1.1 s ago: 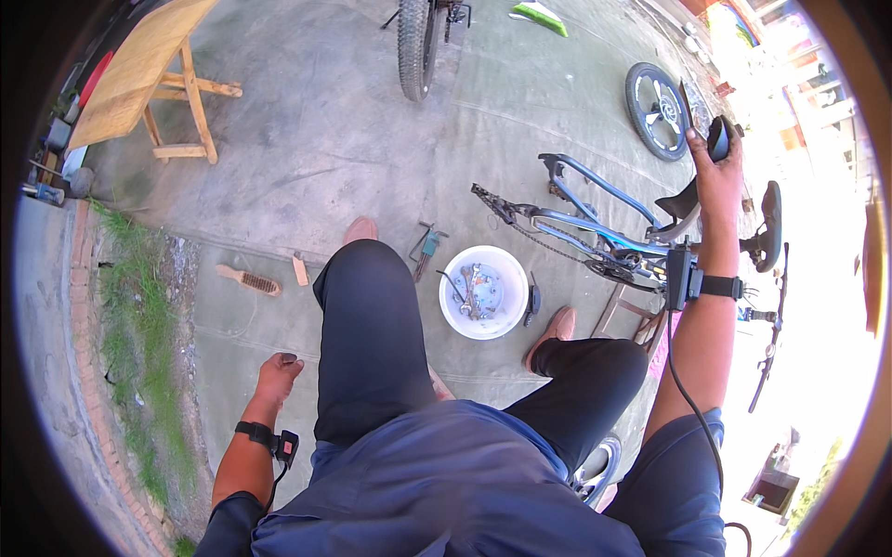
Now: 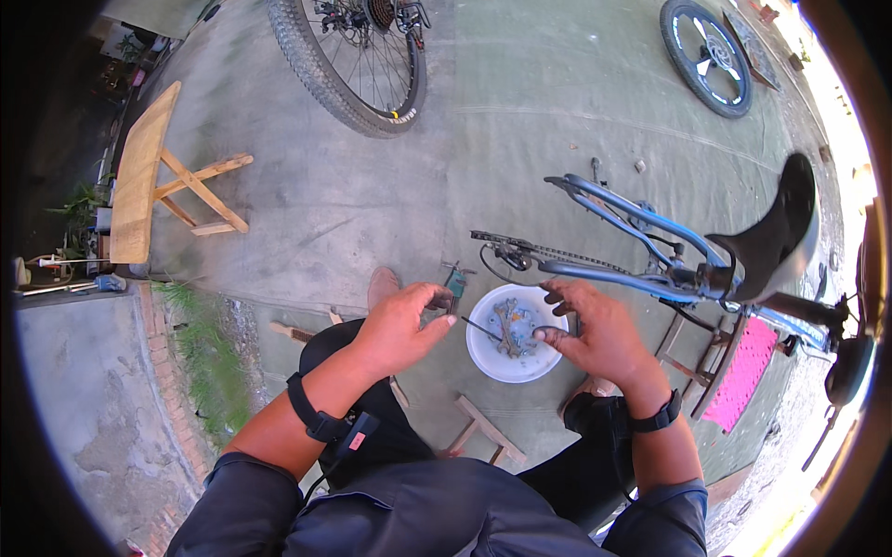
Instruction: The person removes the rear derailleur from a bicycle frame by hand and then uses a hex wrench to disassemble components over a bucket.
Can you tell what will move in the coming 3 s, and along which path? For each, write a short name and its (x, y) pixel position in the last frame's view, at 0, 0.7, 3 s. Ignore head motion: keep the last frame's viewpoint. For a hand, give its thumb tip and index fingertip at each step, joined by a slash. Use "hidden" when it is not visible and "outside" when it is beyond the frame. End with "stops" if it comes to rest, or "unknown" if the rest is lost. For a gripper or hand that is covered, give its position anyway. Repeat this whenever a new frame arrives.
black hex wrench: (479, 329) (235, 173) hidden
left hand: (445, 317)/(442, 294) (252, 296)/(259, 288) outside
right hand: (545, 336)/(549, 290) (167, 302)/(225, 210) (667, 6)/(659, 19)

